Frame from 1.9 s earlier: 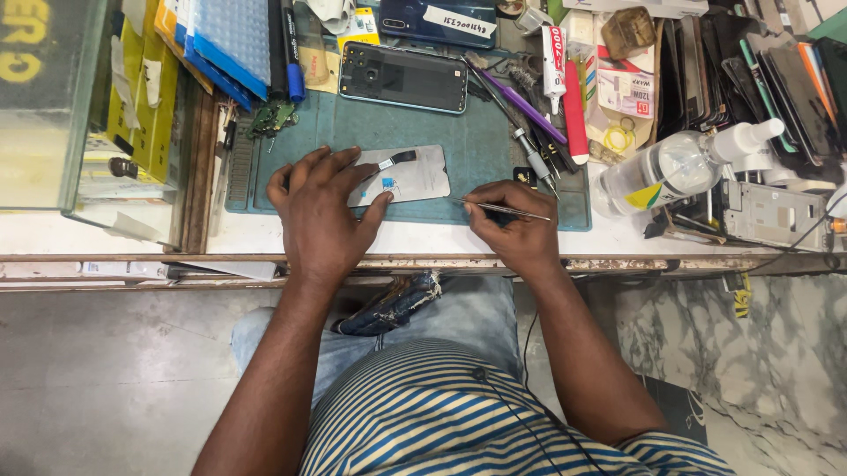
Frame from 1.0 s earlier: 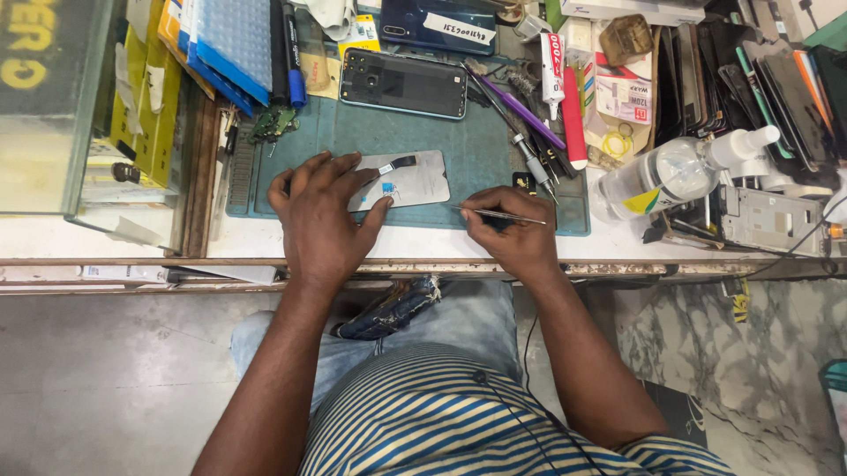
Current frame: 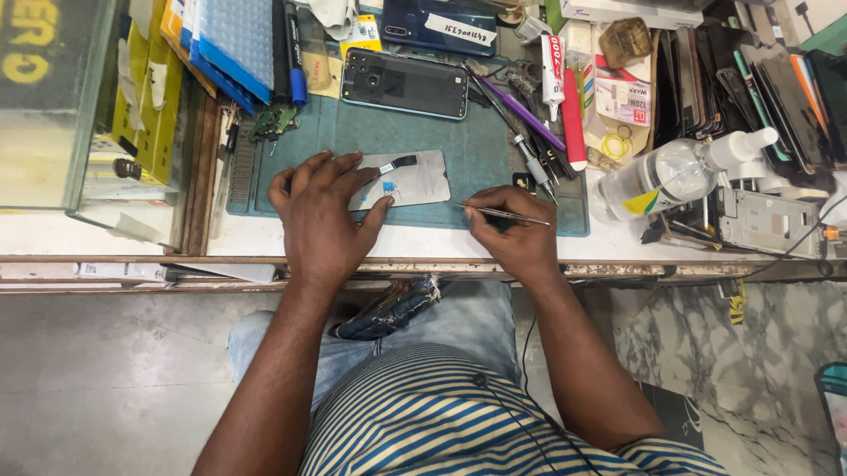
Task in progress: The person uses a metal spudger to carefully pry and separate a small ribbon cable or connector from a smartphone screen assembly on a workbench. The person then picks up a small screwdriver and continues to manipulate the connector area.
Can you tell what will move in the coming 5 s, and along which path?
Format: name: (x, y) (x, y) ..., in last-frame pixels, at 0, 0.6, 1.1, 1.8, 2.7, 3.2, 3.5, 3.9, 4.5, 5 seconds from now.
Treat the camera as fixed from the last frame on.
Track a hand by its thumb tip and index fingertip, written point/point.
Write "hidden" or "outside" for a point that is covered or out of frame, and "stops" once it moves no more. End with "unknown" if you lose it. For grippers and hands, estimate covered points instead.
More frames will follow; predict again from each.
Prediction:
left hand: (386, 201)/(370, 177) (386, 202)/(370, 177) (385, 201)/(369, 176) (385, 201)/(369, 176) (386, 202)/(370, 178) (385, 202)/(370, 176) (386, 203)/(369, 176) (385, 199)/(365, 165) (386, 200)/(368, 171) (375, 191)/(357, 157)
right hand: (470, 211)/(474, 201) (467, 213)/(470, 204) (466, 214)/(470, 204) (468, 214)/(472, 205) (476, 206)/(482, 200) (473, 204)/(480, 200) (473, 206)/(481, 202) (475, 202)/(484, 198) (473, 196)/(479, 185) (466, 204)/(470, 188)

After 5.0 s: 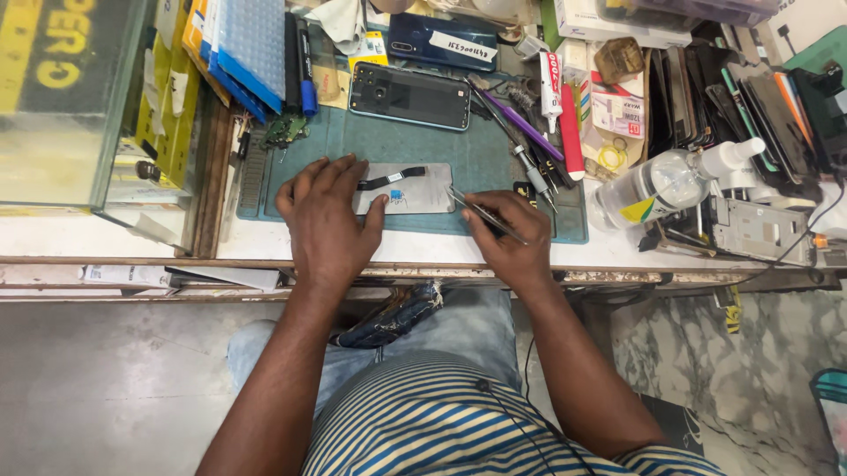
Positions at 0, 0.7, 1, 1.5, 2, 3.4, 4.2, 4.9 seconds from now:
silver metal tweezers: (488, 217) (451, 205) (450, 205) (444, 212) (445, 205) (429, 199) (426, 203) (420, 205)
left hand: (379, 199)/(362, 167) (392, 208)/(374, 176) (395, 206)/(377, 176) (410, 173)/(402, 150) (399, 176)/(394, 168) (383, 177)/(381, 156) (389, 180)/(388, 167) (385, 178)/(390, 181)
right hand: (468, 213)/(472, 197) (439, 197)/(446, 192) (438, 196)/(445, 193) (428, 199)/(436, 194) (432, 199)/(439, 191) (425, 206)/(438, 159) (422, 209)/(422, 184) (414, 211)/(413, 185)

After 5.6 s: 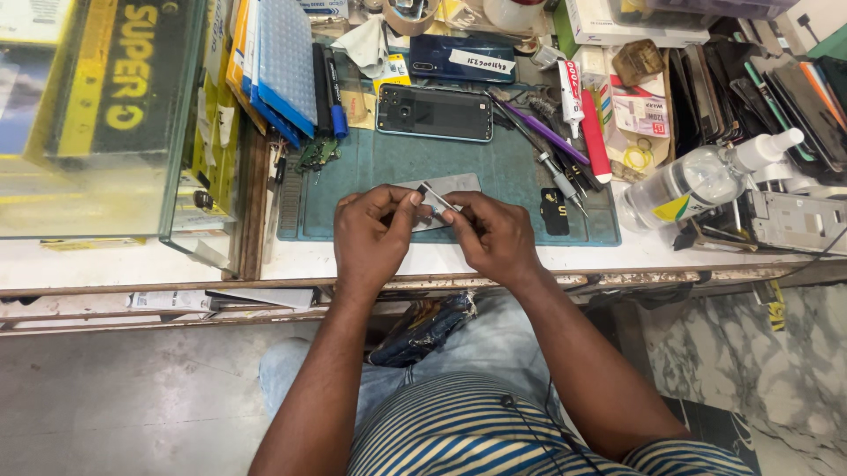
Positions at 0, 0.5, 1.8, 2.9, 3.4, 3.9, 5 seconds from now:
right hand: (447, 216)/(448, 201) (446, 212)/(449, 200) (444, 216)/(450, 210) (451, 219)/(451, 221) (461, 218)/(459, 221) (449, 218)/(450, 216) (448, 222)/(450, 219)

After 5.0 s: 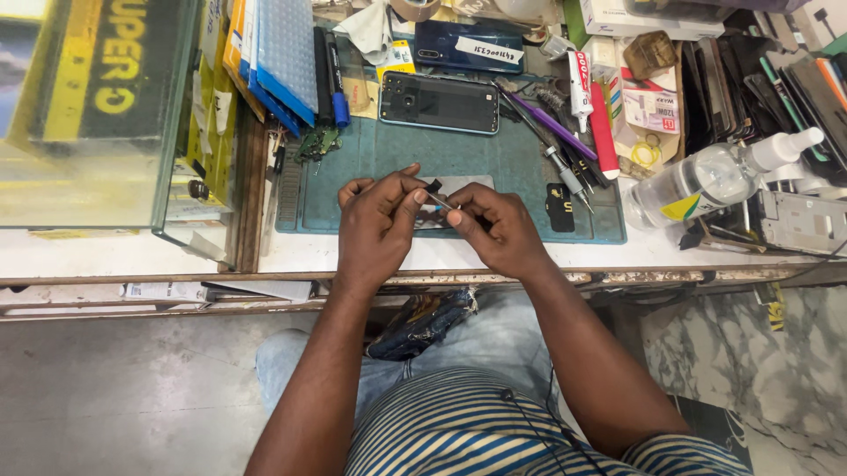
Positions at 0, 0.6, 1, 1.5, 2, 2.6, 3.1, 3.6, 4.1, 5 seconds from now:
right hand: (450, 216)/(452, 213) (463, 215)/(464, 220) (454, 215)/(456, 211) (456, 215)/(460, 223) (465, 216)/(466, 224) (456, 216)/(458, 213) (457, 218)/(463, 225) (460, 216)/(465, 223) (453, 216)/(458, 222) (453, 212)/(460, 212)

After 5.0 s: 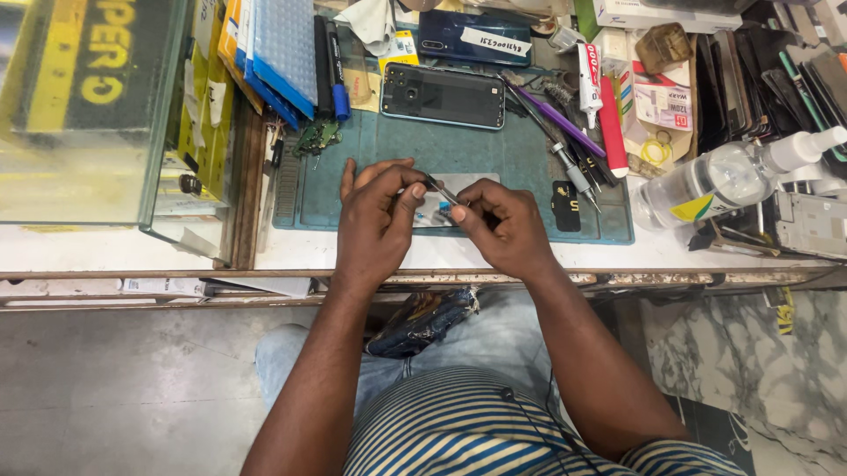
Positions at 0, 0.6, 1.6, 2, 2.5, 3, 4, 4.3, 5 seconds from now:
left hand: (421, 185)/(426, 185) (426, 188)/(429, 186) (428, 196)/(428, 201) (428, 194)/(429, 203) (424, 191)/(424, 196) (430, 195)/(430, 198) (431, 192)/(434, 199) (432, 192)/(435, 198) (423, 184)/(429, 188)
right hand: (455, 209)/(463, 209) (451, 213)/(460, 215) (453, 205)/(464, 209) (456, 197)/(469, 205) (448, 209)/(457, 210) (454, 211)/(466, 223) (473, 208)/(480, 231) (475, 206)/(480, 230) (462, 205)/(468, 219)

